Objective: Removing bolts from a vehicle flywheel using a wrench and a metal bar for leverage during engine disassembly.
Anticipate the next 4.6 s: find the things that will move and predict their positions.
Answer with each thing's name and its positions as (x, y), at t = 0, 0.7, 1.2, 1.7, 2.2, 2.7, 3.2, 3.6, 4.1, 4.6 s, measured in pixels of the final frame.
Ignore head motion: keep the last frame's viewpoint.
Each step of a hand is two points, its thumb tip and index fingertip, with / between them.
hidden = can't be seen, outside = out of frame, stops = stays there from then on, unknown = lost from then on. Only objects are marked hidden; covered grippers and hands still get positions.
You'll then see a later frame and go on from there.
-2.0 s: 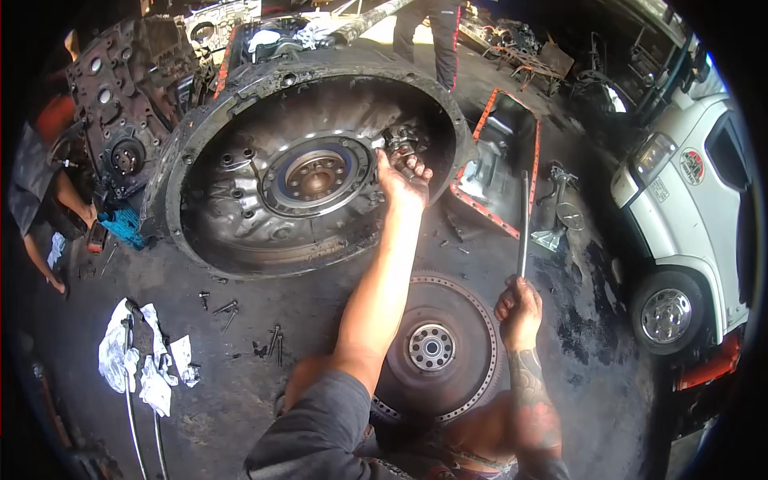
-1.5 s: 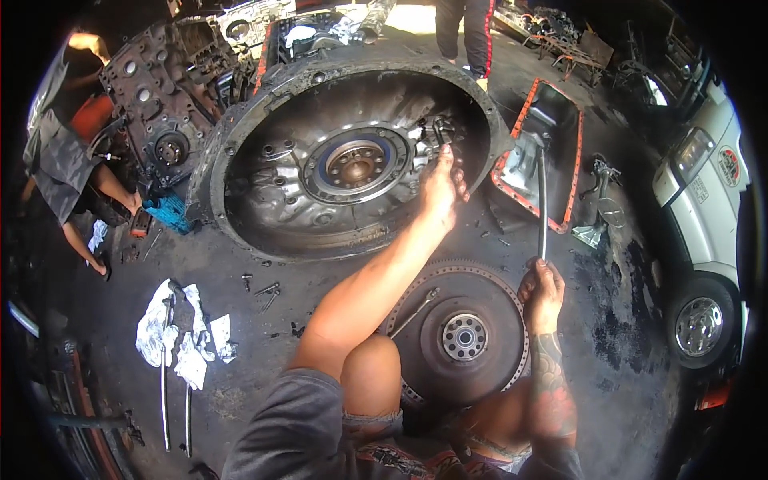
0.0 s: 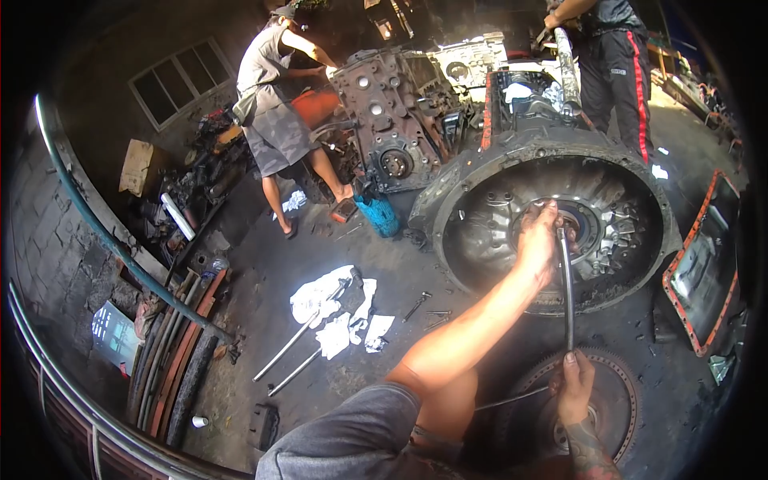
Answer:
long steel socket extension bar: (568, 300) (574, 310) (614, 313) (626, 275) (627, 272) (638, 271) (641, 292) stops
left hand: (553, 203)/(553, 206) (565, 200)/(572, 209) (611, 238)/(616, 249) (608, 200)/(621, 211) (612, 204)/(624, 214) (626, 211)/(634, 224) (637, 211)/(638, 227) (642, 243)/(642, 248) (644, 251)/(648, 264) (637, 243)/(644, 259)
right hand: (571, 353)/(558, 369) (585, 347)/(559, 362) (622, 352)/(605, 358) (633, 322)/(632, 306) (637, 323)/(634, 306) (636, 318)/(649, 294) (656, 324)/(643, 328) (639, 325)/(652, 312) (650, 322)/(648, 327) (655, 317)/(645, 322)

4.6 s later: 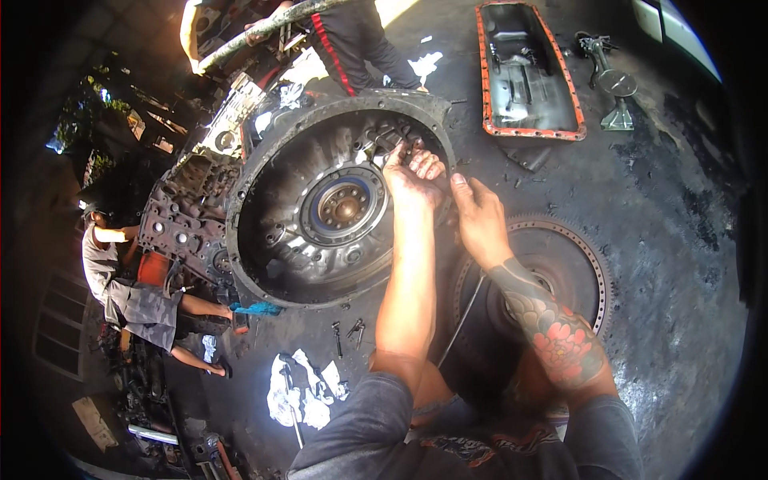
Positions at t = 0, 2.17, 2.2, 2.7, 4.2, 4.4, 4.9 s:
long steel socket extension bar: (439, 172) (432, 154) (433, 153) (438, 160) (436, 169) stops
left hand: (399, 146)/(415, 150) (425, 133)/(435, 135) (423, 133)/(434, 134) (417, 131)/(424, 138) (368, 139)/(387, 132) stops
right hand: (454, 182)/(458, 191) (487, 173)/(473, 184) (487, 172)/(473, 183) (481, 177)/(474, 180) (469, 183)/(464, 195) (461, 186)/(458, 193) (472, 187)/(461, 196)

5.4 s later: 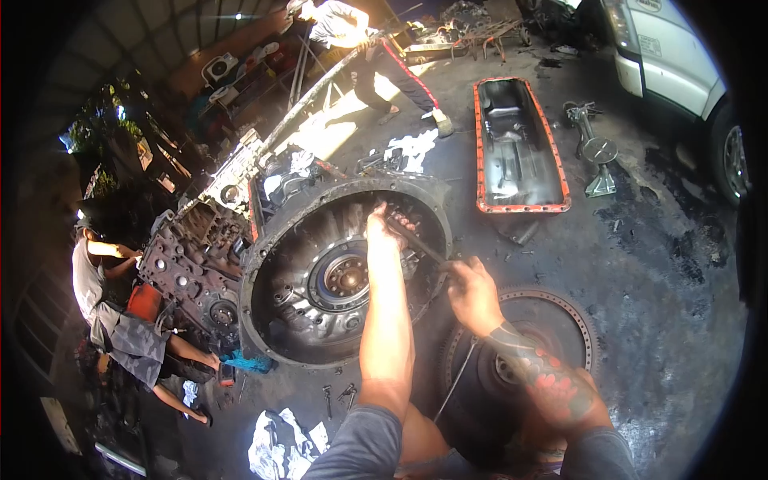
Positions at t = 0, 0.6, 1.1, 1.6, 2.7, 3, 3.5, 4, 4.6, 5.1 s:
long steel socket extension bar: (422, 246) (428, 241) (423, 243) (432, 248) (430, 230) (431, 233) (436, 240) (351, 286) hidden hidden
left hand: (380, 204)/(391, 214) (392, 222)/(410, 222) (402, 215)/(422, 221) (384, 211)/(401, 208) (389, 213)/(397, 196) (387, 207)/(394, 197) (395, 201)/(410, 198) (361, 272)/(374, 284) (371, 337)/(374, 345) (390, 339)/(388, 342)
right hand: (451, 283)/(445, 264) (448, 250)/(457, 259) (433, 256)/(443, 265) (447, 292)/(460, 274) (450, 245)/(447, 250) (439, 252)/(444, 253) (453, 298)/(457, 297) (394, 205)/(398, 229) (394, 198)/(397, 215) (386, 200)/(393, 215)

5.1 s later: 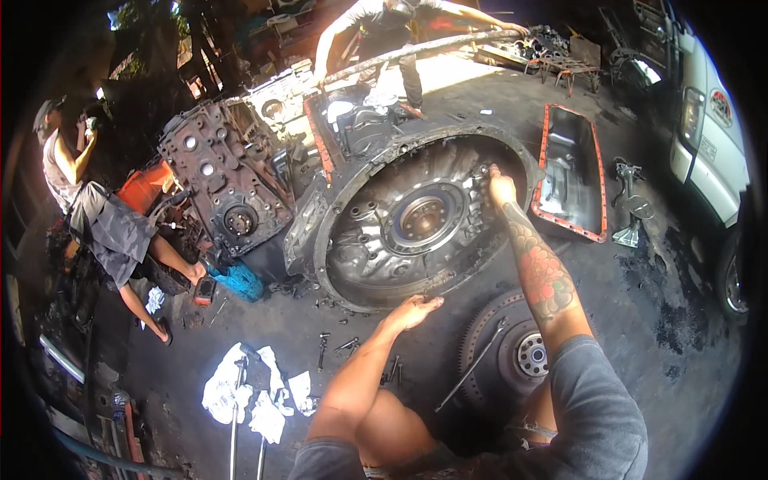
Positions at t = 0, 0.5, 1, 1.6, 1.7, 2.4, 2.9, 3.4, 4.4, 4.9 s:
long steel socket extension bar: hidden hidden hidden (403, 328) (398, 332) (403, 334) (406, 316) (393, 324) (367, 338) (362, 327)
long dark bolt: hidden hidden hidden hidden hidden (492, 206) (460, 281) (431, 338) hidden hidden
left hand: (438, 301)/(425, 306) (455, 306)/(443, 314) (457, 310)/(440, 322) (459, 310)/(438, 321) (456, 311)/(435, 323) (463, 315)/(442, 328) (478, 296)/(464, 298) (431, 297)/(418, 299) (428, 320)/(420, 320) (420, 305)/(408, 310)
right hand: (487, 168)/(483, 185) (494, 164)/(488, 187) (493, 163)/(486, 184) (487, 174)/(498, 164) (484, 176)/(497, 161) (509, 206)/(508, 214) (432, 328)/(439, 328) (424, 333)/(426, 335) (379, 370)/(372, 362) (372, 376)/(365, 371)

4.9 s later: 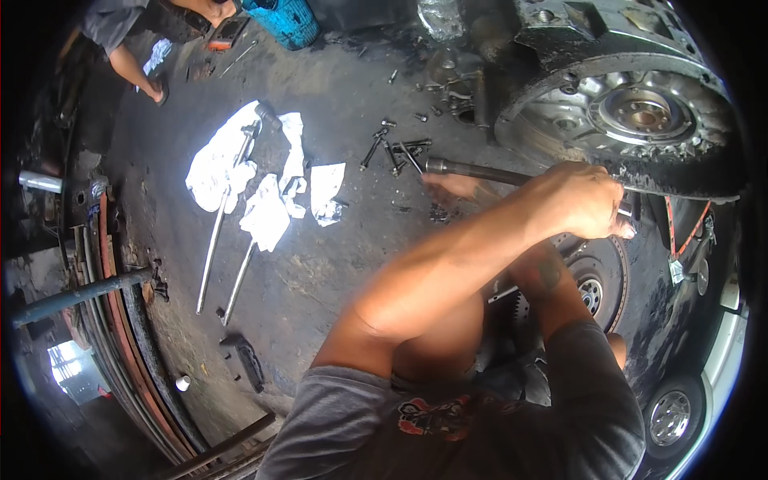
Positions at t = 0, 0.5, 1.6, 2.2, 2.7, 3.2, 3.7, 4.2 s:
long steel socket extension bar: (514, 179) (645, 246) (670, 218) (674, 224) (674, 226) (669, 226) (677, 231) (669, 234)
left hand: (623, 238)/(594, 216) (678, 272)/(666, 231) (664, 158)/(668, 160) (676, 161)/(680, 166) (663, 145)/(680, 168) (674, 156)/(670, 161) (682, 159)/(684, 171) (677, 187)/(677, 194)
right hand: (438, 212)/(429, 198) (564, 246)/(552, 222) (675, 260)/(667, 250) (672, 254)/(673, 253) (668, 256)/(678, 247) (663, 256)/(675, 244) (679, 264)/(669, 259) (669, 258)/(658, 258)

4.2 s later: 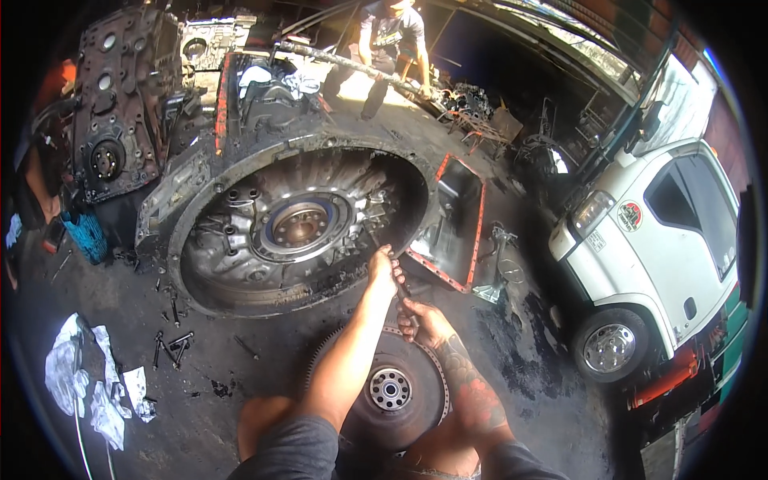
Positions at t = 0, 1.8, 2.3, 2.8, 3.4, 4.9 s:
long steel socket extension bar: (398, 286) (404, 280) (402, 284) (398, 277) (402, 287) (387, 273)
left hand: (386, 247)/(391, 252) (380, 232)/(390, 238) (379, 228)/(389, 237) (374, 234)/(389, 241) (373, 242)/(393, 250) (358, 231)/(375, 236)
right hand: (405, 301)/(398, 310) (414, 299)/(409, 296) (421, 296)/(400, 300) (416, 301)/(408, 308) (418, 297)/(403, 302) (402, 312)/(409, 296)

